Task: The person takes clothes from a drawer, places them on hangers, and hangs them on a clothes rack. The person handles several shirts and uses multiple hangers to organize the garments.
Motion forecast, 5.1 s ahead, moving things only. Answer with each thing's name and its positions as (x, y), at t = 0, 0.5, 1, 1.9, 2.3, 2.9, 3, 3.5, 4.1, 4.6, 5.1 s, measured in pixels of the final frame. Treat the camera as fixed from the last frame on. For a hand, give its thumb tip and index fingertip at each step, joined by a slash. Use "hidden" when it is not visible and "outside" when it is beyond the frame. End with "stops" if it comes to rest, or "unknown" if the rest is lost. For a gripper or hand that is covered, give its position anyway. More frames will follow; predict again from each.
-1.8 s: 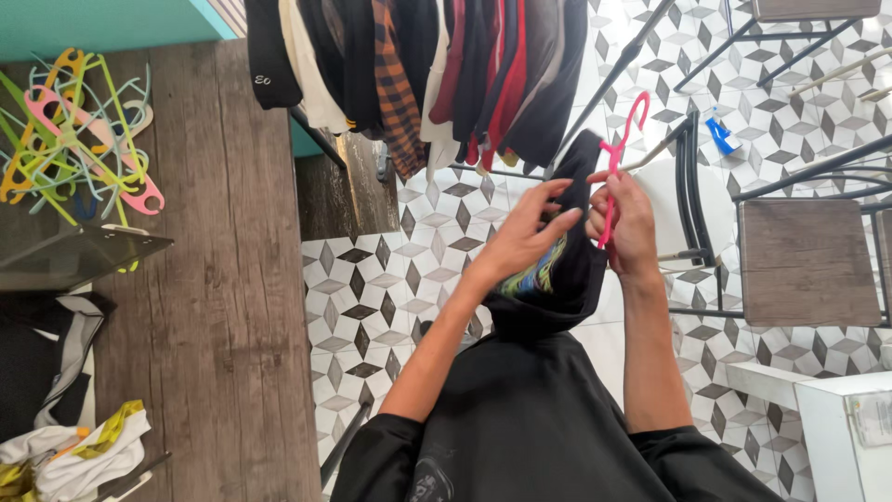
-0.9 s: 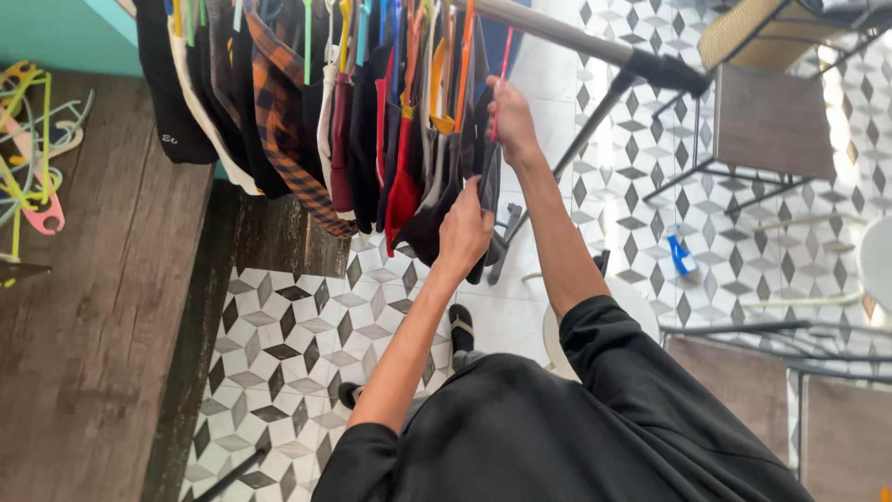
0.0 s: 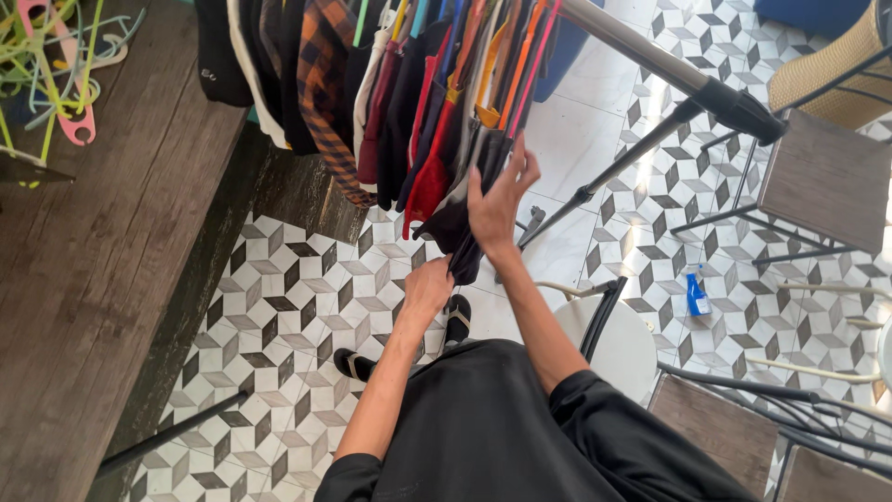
light lime plastic hanger: (49, 77) (49, 77) (49, 77) (49, 77) (49, 77) (36, 2) outside (35, 134) (190, 303) (219, 299) (255, 295)
left hand: (448, 270)/(451, 253) (410, 291)/(414, 282) (255, 344)/(258, 335) (123, 169)/(126, 162) (127, 132)/(132, 128) (41, 88)/(41, 102) outside outside (101, 391)/(105, 392) (120, 378)/(99, 382) (86, 352)/(65, 392)
right hand: (476, 173)/(520, 140) (424, 266)/(433, 258) (280, 321)/(278, 317) (155, 142)/(155, 148) (146, 103)/(156, 111) (68, 81)/(67, 86) (48, 83)/(47, 87) outside (114, 244)/(118, 253) (105, 258)/(105, 257) outside

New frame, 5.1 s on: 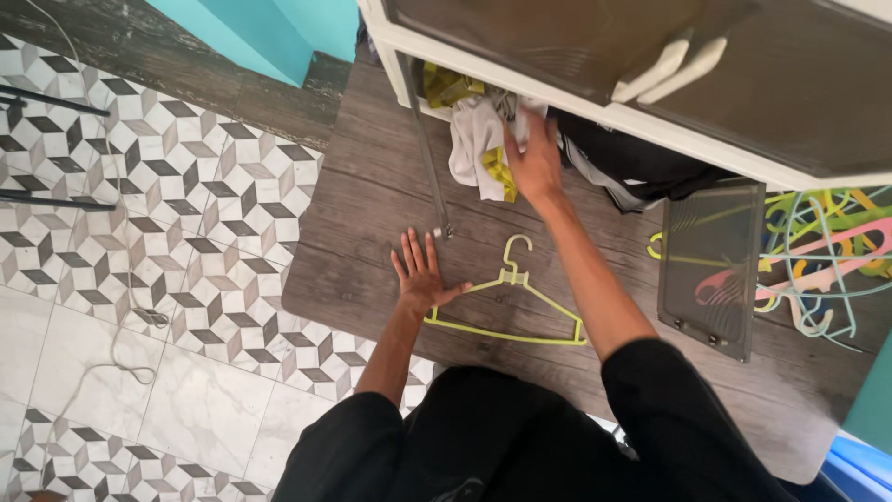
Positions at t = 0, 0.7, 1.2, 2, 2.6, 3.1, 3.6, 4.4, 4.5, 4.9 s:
white and yellow patterned jersey: (481, 132) (493, 186) (540, 291) (513, 339) (456, 326) (520, 332) (542, 360) (494, 283) (499, 281) (510, 291)
left hand: (470, 284)/(423, 232) (469, 286)/(425, 233) (479, 297)/(484, 275) (466, 319)/(493, 309) (489, 373)/(487, 350) (421, 310)/(403, 287) (516, 350)/(539, 291) (417, 300)/(411, 286) (421, 281)/(412, 259) (430, 254)/(434, 241)
right hand: (511, 141)/(525, 119) (566, 275)/(556, 272) (680, 382)/(651, 354) (580, 379)/(564, 340) (482, 367)/(502, 339) (657, 410)/(673, 376) (676, 459)/(671, 448) (581, 335)/(609, 329) (571, 350)/(596, 339) (562, 359)/(580, 365)

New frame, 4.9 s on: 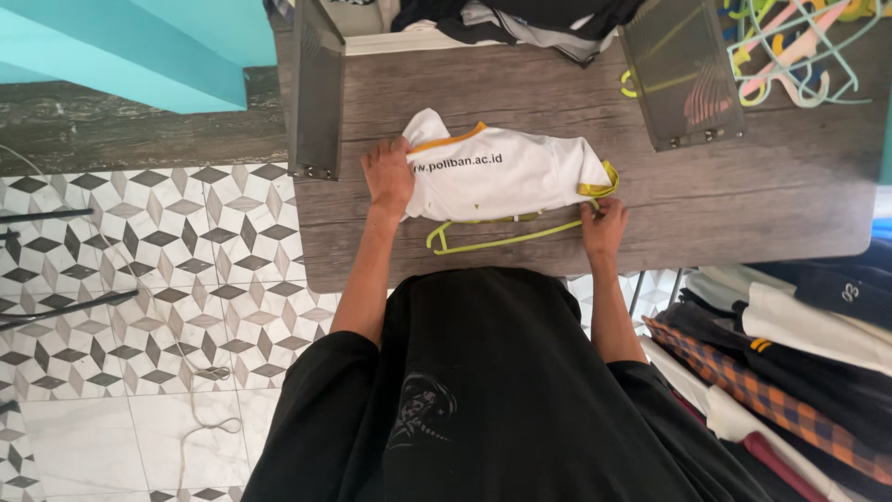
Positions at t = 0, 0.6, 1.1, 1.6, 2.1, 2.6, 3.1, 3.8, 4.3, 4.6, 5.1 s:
light lime plastic hanger: (513, 230) (543, 244) (632, 279) (660, 240) (638, 293) (476, 242) (474, 379) outside outside outside hidden
white and yellow patterned jersey: (502, 170) (480, 154) (520, 188) (429, 170) (433, 176) (423, 197) (478, 248) (540, 297) (566, 326) (601, 359) (598, 416)
left hand: (412, 163)/(408, 148) (417, 110)/(412, 85) (404, 158)/(399, 137) (354, 82)/(348, 57) (459, 243)/(440, 226) (466, 242)/(417, 217) (469, 231)/(407, 199) (519, 334)/(515, 309) (577, 383)/(578, 350) (598, 440)/(594, 404) outside/(549, 485)
right hand: (580, 205)/(600, 202) (557, 226)/(571, 213) (643, 258)/(654, 251) (659, 232)/(670, 232) (689, 171)/(624, 188) (561, 128)/(520, 159) (573, 219)/(562, 237) (657, 289)/(662, 282) (668, 314)/(676, 286) (638, 379)/(635, 353) outside/(803, 449)

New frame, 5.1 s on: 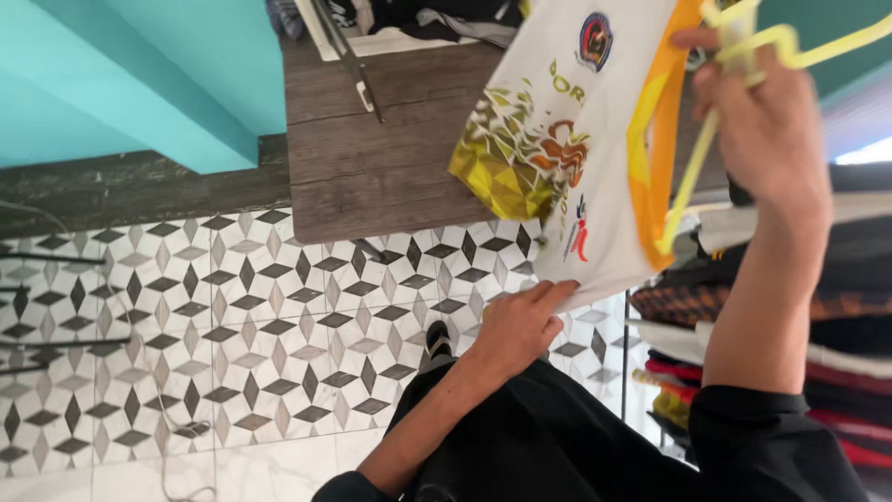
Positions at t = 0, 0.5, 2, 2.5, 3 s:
light lime plastic hanger: (725, 84) (748, 197) (699, 344) outside outside
white and yellow patterned jersey: (578, 139) (615, 235) (628, 322) (684, 435) outside
left hand: (554, 321)/(570, 285) (586, 227)/(582, 180) (600, 288)/(606, 271) (733, 500)/(737, 487) outside
right hand: (720, 74)/(692, 53) (706, 199)/(691, 198) (695, 361)/(703, 358) (799, 492)/outside outside

